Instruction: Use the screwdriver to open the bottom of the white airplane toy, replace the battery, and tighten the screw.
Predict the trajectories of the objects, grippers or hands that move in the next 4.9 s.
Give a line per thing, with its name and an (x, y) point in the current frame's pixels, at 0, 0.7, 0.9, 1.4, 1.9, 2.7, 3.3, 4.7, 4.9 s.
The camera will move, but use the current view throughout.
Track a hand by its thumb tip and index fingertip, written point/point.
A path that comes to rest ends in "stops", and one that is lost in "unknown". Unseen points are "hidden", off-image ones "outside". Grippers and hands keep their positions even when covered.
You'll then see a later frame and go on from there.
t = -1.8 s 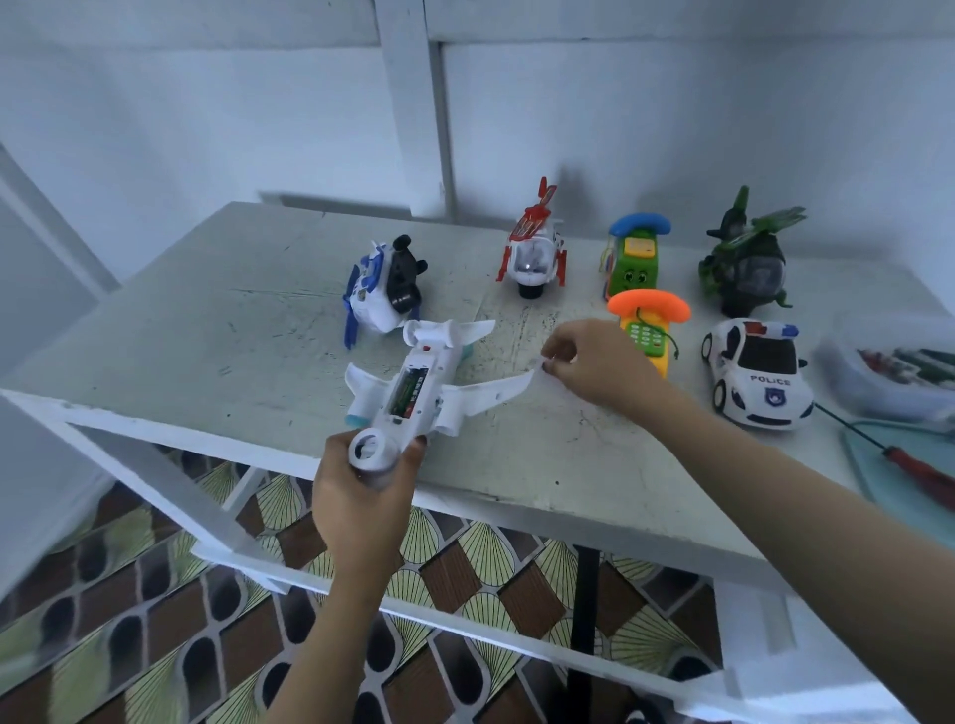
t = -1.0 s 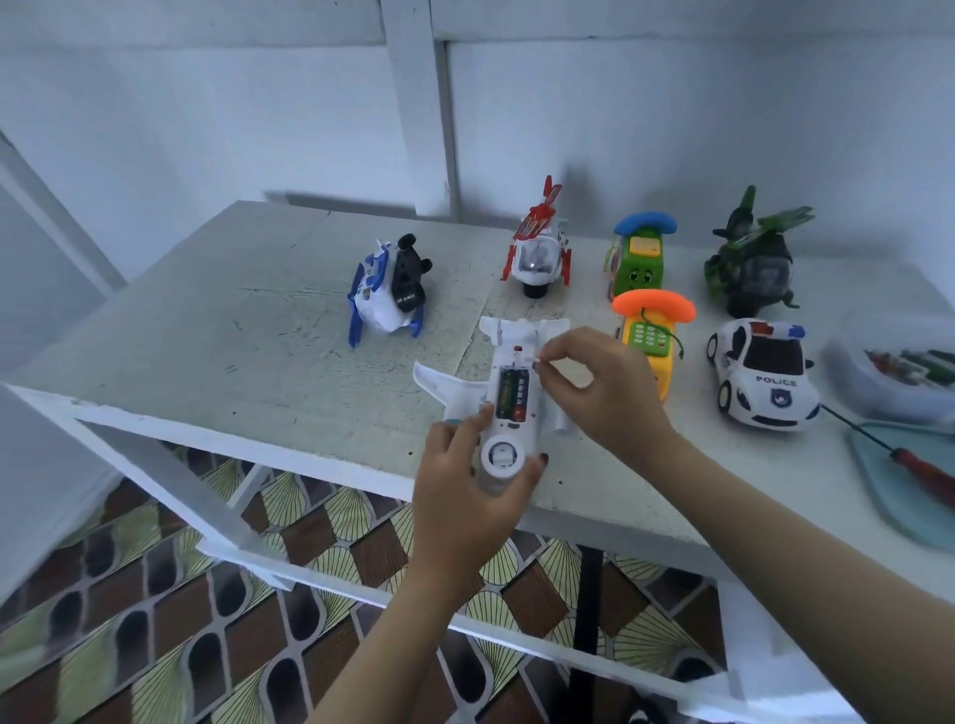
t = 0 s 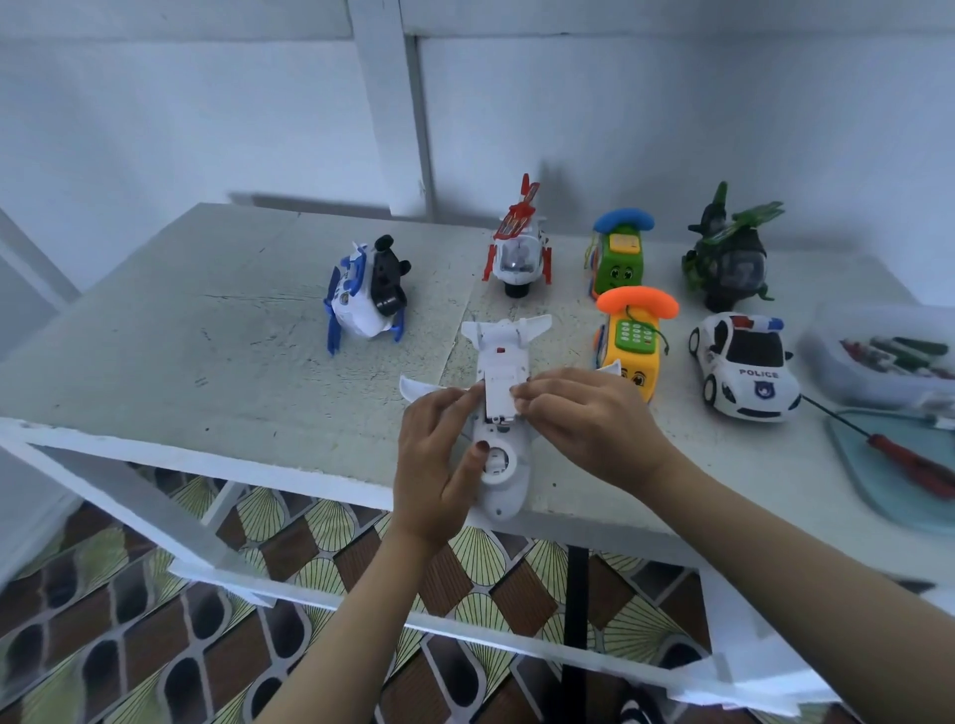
white toy airplane: (503, 400) (500, 400) (500, 401) (502, 401) (506, 401) (530, 392) (529, 391) (521, 390) (520, 390)
red-handled screwdriver: (882, 445) (882, 445) (882, 445) (882, 445) (882, 445) (882, 445) (890, 424) (577, 360) (576, 360)
left hand: (478, 423)/(476, 382) (477, 425)/(473, 379) (476, 425)/(473, 380) (480, 422)/(478, 382) (489, 427)/(487, 385) (568, 470)/(509, 384) (569, 479)/(508, 382) (555, 471)/(500, 366) (554, 471)/(500, 367)
right hand: (522, 401)/(527, 406) (525, 404)/(519, 403) (527, 409)/(515, 405) (525, 417)/(514, 411) (506, 422)/(514, 386) (781, 385)/(809, 346) (897, 441)/(944, 430) (580, 349)/(570, 299) (580, 349)/(570, 298)

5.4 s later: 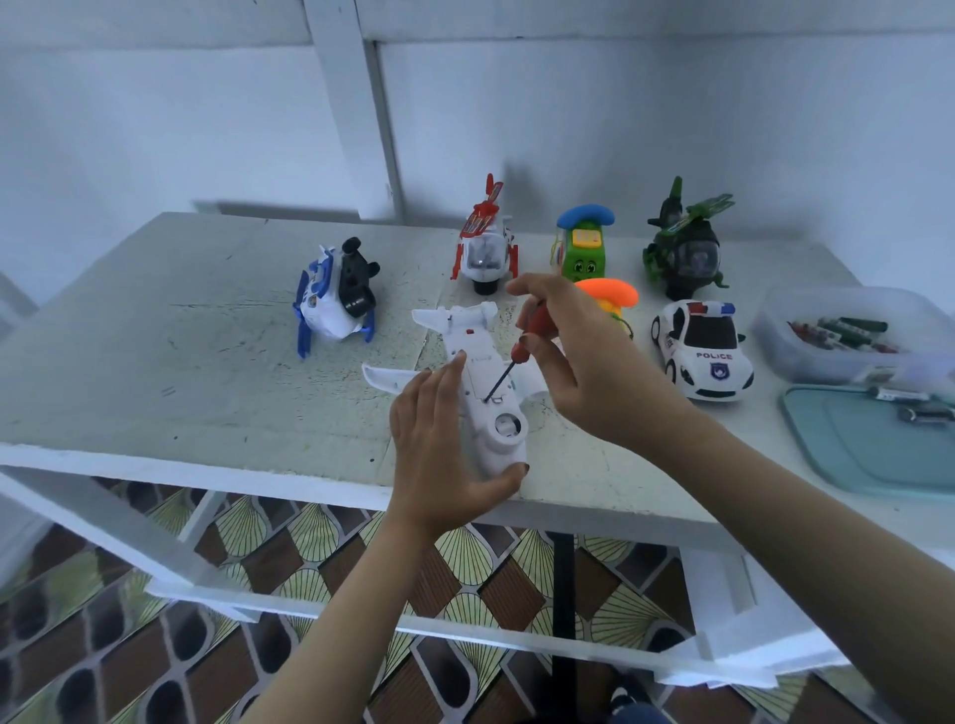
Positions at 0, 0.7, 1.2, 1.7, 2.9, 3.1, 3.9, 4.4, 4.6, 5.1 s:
red-handled screwdriver: (525, 345) (503, 334) (482, 336) (479, 332) (489, 328) (484, 331) (486, 331) (494, 331) (483, 333) (475, 334)
right hand: (527, 338)/(507, 289) (522, 276)/(503, 236) (489, 284)/(464, 255) (478, 273)/(462, 268) (492, 264)/(473, 239) (479, 283)/(460, 231) (484, 271)/(470, 220) (474, 281)/(473, 266) (480, 289)/(456, 250) (475, 293)/(443, 263)

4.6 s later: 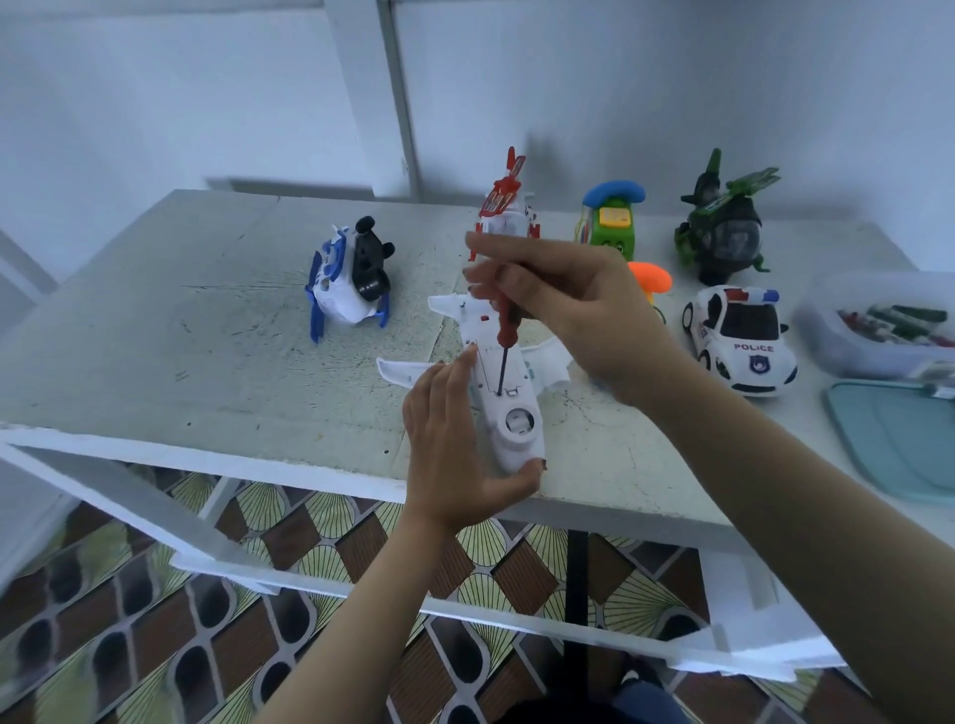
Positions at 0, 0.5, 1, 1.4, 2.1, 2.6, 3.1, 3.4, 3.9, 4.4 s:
red-handled screwdriver: (509, 328) (501, 330) (513, 323) (513, 329) (515, 331) (511, 324) (512, 328) (512, 334) (514, 325) (642, 399)
right hand: (504, 276)/(478, 233) (498, 281)/(464, 247) (507, 265)/(483, 242) (488, 288)/(482, 233) (515, 282)/(483, 238) (518, 288)/(486, 234) (515, 275)/(491, 237) (480, 282)/(484, 259) (510, 297)/(514, 246) (616, 414)/(601, 378)

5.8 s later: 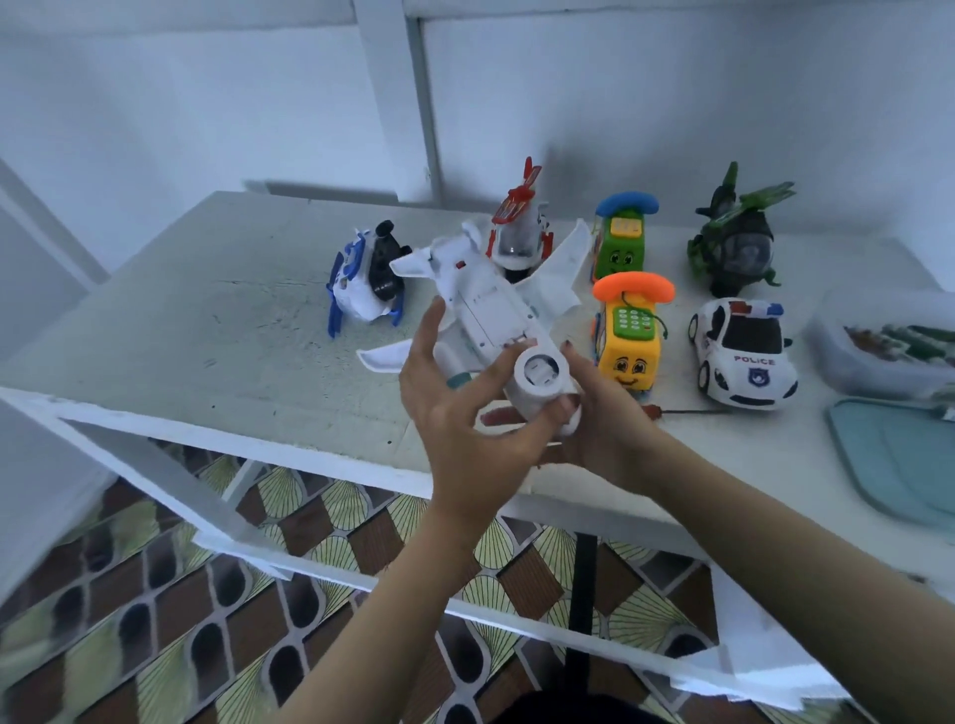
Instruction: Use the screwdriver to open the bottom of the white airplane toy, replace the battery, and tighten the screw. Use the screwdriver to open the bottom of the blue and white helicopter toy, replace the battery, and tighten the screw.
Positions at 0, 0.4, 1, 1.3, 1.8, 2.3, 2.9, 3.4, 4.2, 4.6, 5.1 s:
white toy airplane: (497, 316) (528, 276) (536, 271) (512, 304) (487, 325) (484, 322) (474, 316) (474, 330) stops
white battery cover: (495, 315) (514, 281) hidden hidden hidden hidden hidden hidden hidden hidden hidden
blue and white toy helicopter: (367, 279) (367, 279) (367, 279) (367, 279) (367, 279) (367, 279) (364, 275) (319, 270) (334, 284) (331, 338) (335, 364)
left hand: (563, 392)/(527, 342) (590, 380)/(534, 300) (587, 360)/(518, 292) (508, 375)/(485, 311) (468, 369)/(467, 343) (464, 354)/(444, 324) (389, 315)/(350, 260) (317, 296)/(287, 256) (245, 333)/(228, 272) (267, 322)/(276, 237) (285, 370)/(286, 326)
right hand: (558, 345)/(498, 371) (580, 316)/(518, 322) (575, 308)/(576, 294) (509, 332)/(550, 308) (463, 339)/(511, 336) (467, 337)/(499, 346) (459, 317)/(473, 300) (379, 291)/(375, 288) (313, 250)/(327, 275) (302, 302)/(320, 330) (329, 307)/(327, 308)

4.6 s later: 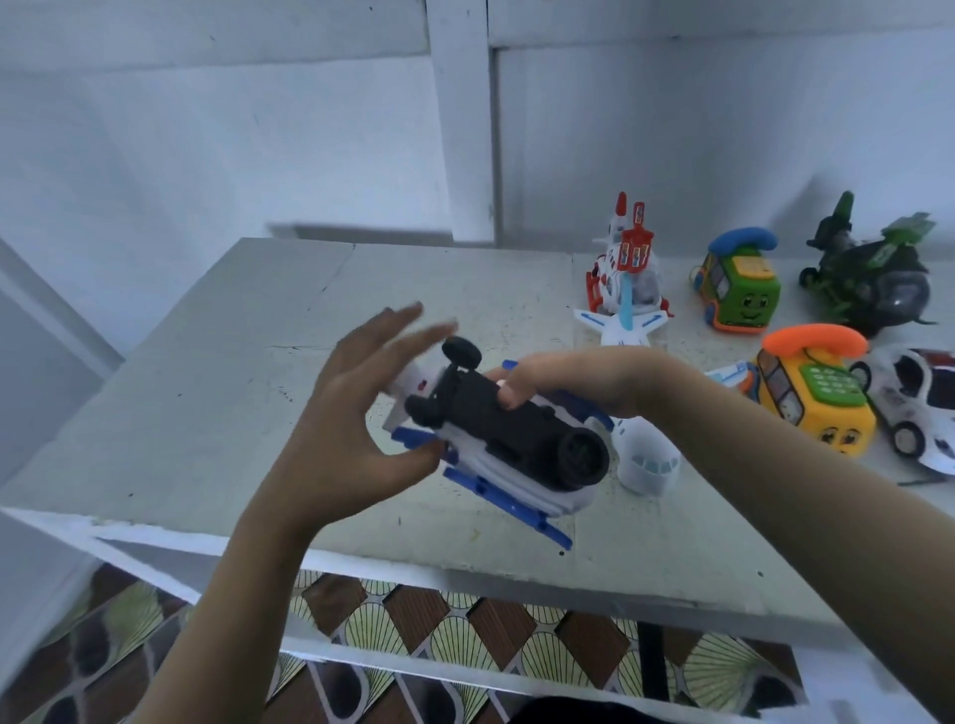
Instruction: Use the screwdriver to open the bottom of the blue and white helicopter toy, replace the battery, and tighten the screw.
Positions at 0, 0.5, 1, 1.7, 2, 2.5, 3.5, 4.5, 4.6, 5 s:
red-handled screwdriver: (913, 482) (913, 482) (913, 482) outside outside hidden (14, 378) outside outside outside
blue and white toy helicopter: (504, 436) (494, 461) (501, 435) (485, 446) (485, 446) (463, 436) (393, 405) stops
left hand: (449, 431)/(449, 319) (454, 483)/(447, 424) (469, 480)/(453, 412) (457, 490)/(436, 465) (455, 491)/(434, 465) (448, 490)/(411, 437) (359, 432)/(339, 385) (369, 441)/(357, 399) stops
right hand: (496, 402)/(470, 420) (490, 394)/(473, 391) (720, 395)/(671, 382) (837, 495)/(828, 481) (818, 458)/(833, 427) (671, 386)/(688, 363) (350, 352)/(374, 330) (269, 316)/(301, 284) (277, 311)/(308, 278) (262, 311)/(273, 281)

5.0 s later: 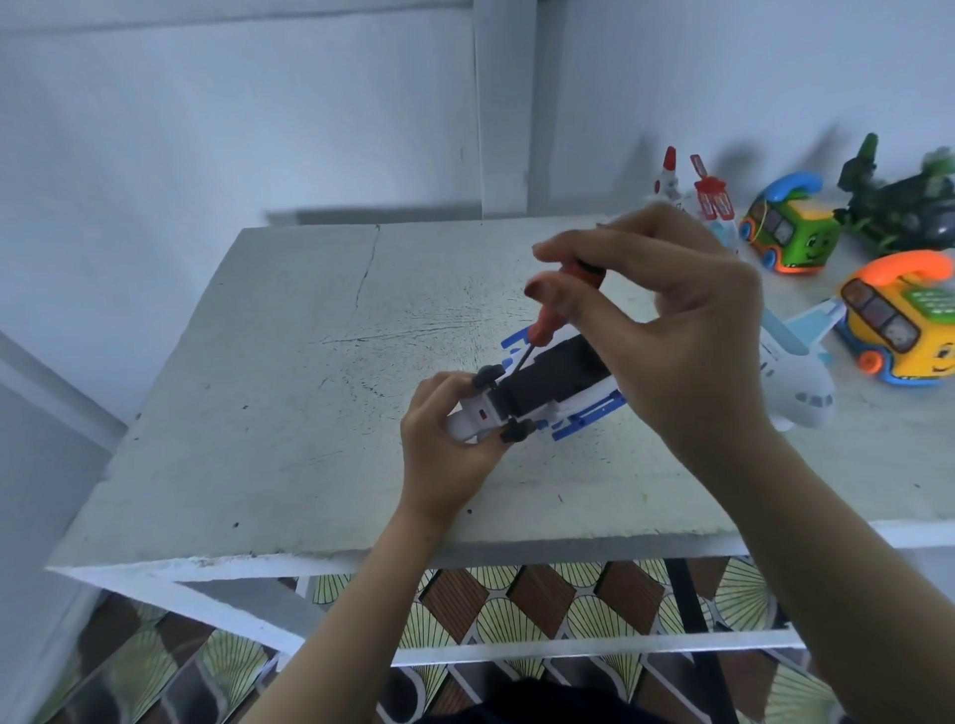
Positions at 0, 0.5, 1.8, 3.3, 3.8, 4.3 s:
red-handled screwdriver: (548, 324) (563, 305) (550, 301) (529, 308) stops
right hand: (533, 268)/(540, 232) (536, 277)/(524, 225) (514, 277)/(518, 219) (541, 270)/(517, 208) (559, 262)/(525, 218) (556, 258)/(528, 221)

